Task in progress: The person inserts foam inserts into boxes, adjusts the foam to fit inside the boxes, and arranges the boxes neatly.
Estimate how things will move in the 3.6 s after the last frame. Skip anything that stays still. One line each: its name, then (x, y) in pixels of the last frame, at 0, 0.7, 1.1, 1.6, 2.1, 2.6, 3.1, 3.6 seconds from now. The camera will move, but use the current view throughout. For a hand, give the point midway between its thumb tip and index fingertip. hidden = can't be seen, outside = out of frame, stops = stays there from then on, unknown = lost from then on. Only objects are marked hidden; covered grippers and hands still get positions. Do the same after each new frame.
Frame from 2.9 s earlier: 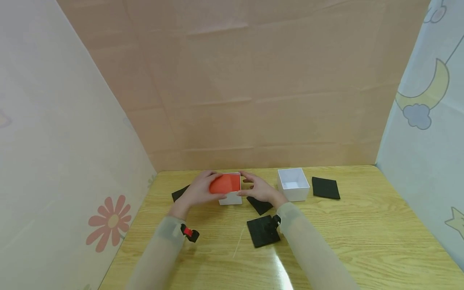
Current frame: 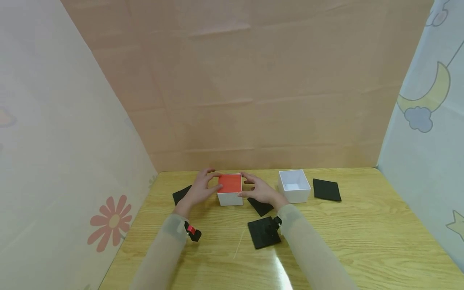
left hand: (225, 182) (227, 184) (225, 182) (226, 184) (234, 185) (239, 186) (232, 180) (203, 191)

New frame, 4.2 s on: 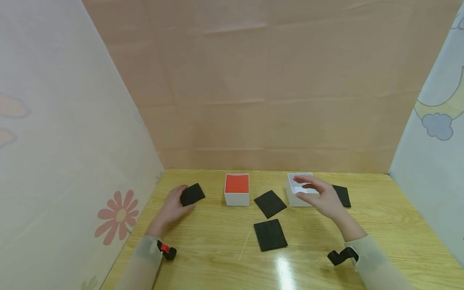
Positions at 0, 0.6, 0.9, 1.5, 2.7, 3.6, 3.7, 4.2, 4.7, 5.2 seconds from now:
black square foam insert: (192, 194) (192, 194) (193, 193) (193, 193) (192, 196) (197, 191) (200, 190) (207, 185) (222, 180) (247, 177)
left hand: (192, 197) (193, 196) (193, 196) (194, 197) (193, 198) (200, 195) (202, 194) (209, 189) (223, 185) (250, 181)
right hand: (301, 187) (324, 182) (321, 183) stops

